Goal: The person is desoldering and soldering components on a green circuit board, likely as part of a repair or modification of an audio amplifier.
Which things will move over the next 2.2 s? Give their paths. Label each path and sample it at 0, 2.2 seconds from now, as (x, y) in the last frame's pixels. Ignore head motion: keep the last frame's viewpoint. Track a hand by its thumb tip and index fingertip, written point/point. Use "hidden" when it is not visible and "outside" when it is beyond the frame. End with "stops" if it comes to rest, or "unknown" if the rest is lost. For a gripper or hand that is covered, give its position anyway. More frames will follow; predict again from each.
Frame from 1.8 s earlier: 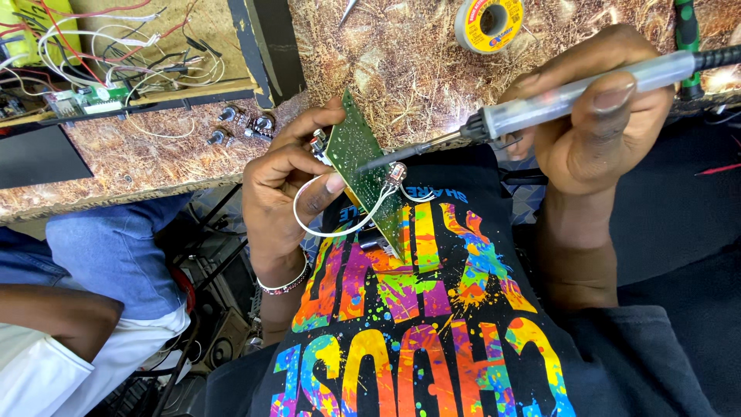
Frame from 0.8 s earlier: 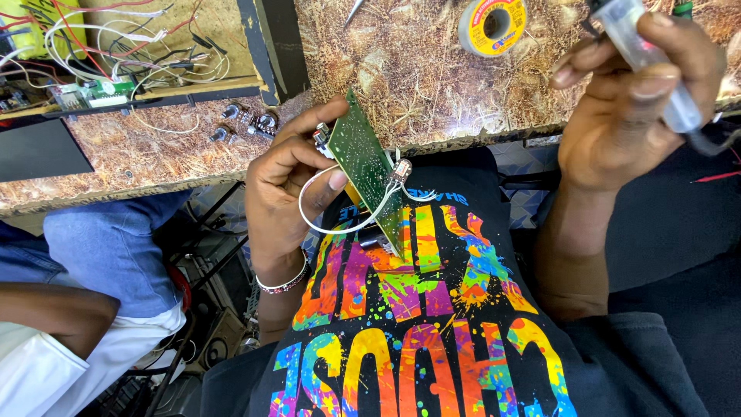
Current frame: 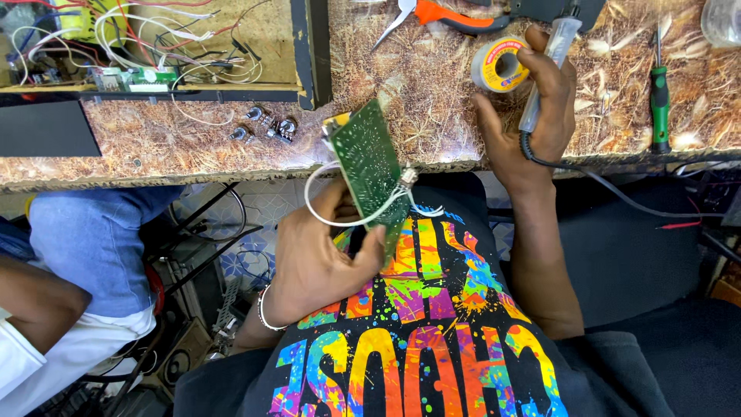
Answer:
green circuit board with yellow heatsink: (370, 174) (398, 125)
soldering iron with clear handle: (560, 41) (420, 166)
solder spool with yellow label: (501, 65) (326, 226)
potentiometer with white wires: (408, 177) (363, 88)
left hand: (231, 202)/(238, 216) (199, 225)/(183, 241)
right hand: (617, 73)/(609, 86) (508, 155)/(478, 178)

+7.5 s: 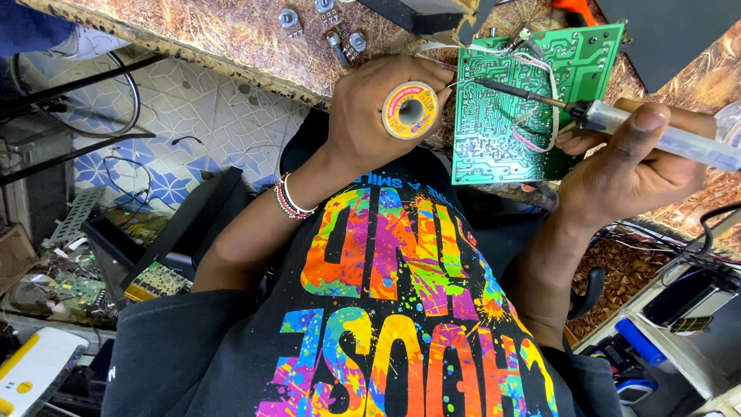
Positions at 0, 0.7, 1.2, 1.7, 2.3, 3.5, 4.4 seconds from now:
green circuit board with yellow heatsink: (530, 107) (530, 107) (530, 107) (530, 107) (536, 111) (555, 150) (549, 116)
soldering iron with clear handle: (619, 120) (620, 123) (707, 225) (669, 230) outside outside (693, 240)
solder spool with yellow label: hidden (407, 112) (398, 145) (523, 213) (630, 137) stops
right hand: outside outside outside (735, 221)/outside outside outside outside

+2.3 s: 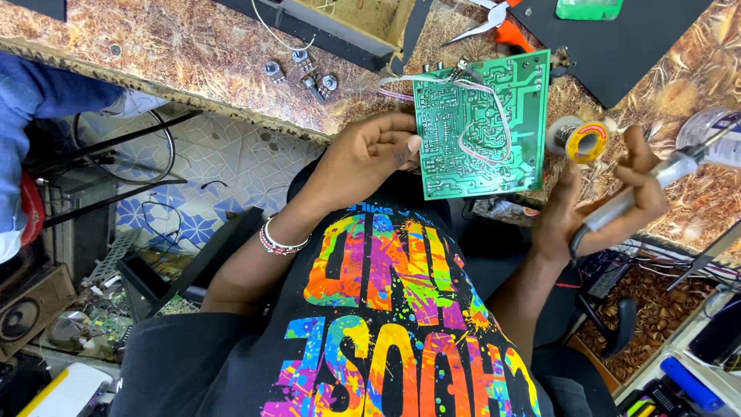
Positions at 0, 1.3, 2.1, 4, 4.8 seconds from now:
green circuit board with yellow heatsink: (482, 127) (464, 149) (462, 126) stops
soldering iron with clear handle: (674, 168) (711, 206) (639, 235) (649, 237) (652, 215)
potentiometer with white wires: (459, 70) hidden hidden (408, 211) (441, 210)
left hand: (276, 120)/(283, 133) (303, 145)/(318, 168) (333, 139)/(347, 152) (309, 151)/(329, 169) (303, 145)/(328, 167)
right hand: (705, 142)/(697, 157) outside (717, 261)/(716, 273) (718, 269)/(717, 281) (709, 247)/(710, 262)

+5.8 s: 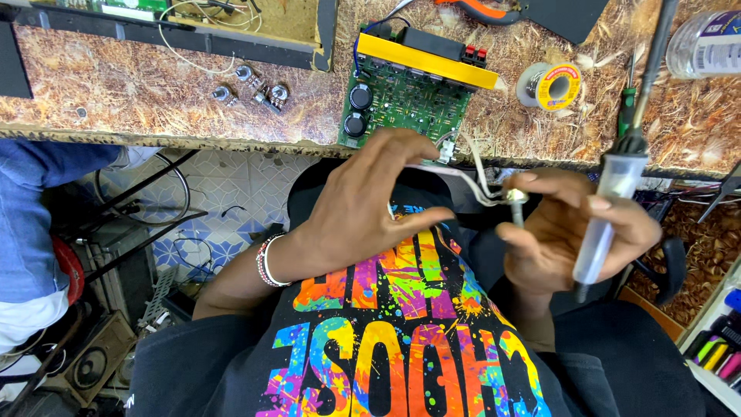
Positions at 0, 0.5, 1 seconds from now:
soldering iron with clear handle: (625, 162) (663, 120) (658, 108)
potentiometer with white wires: (515, 200) (546, 162) (558, 162)
left hand: (264, 151)/(273, 167) (236, 158)/(241, 171) (237, 150)/(247, 165)
right hand: (707, 175)/(696, 193) outside/(735, 160) outside

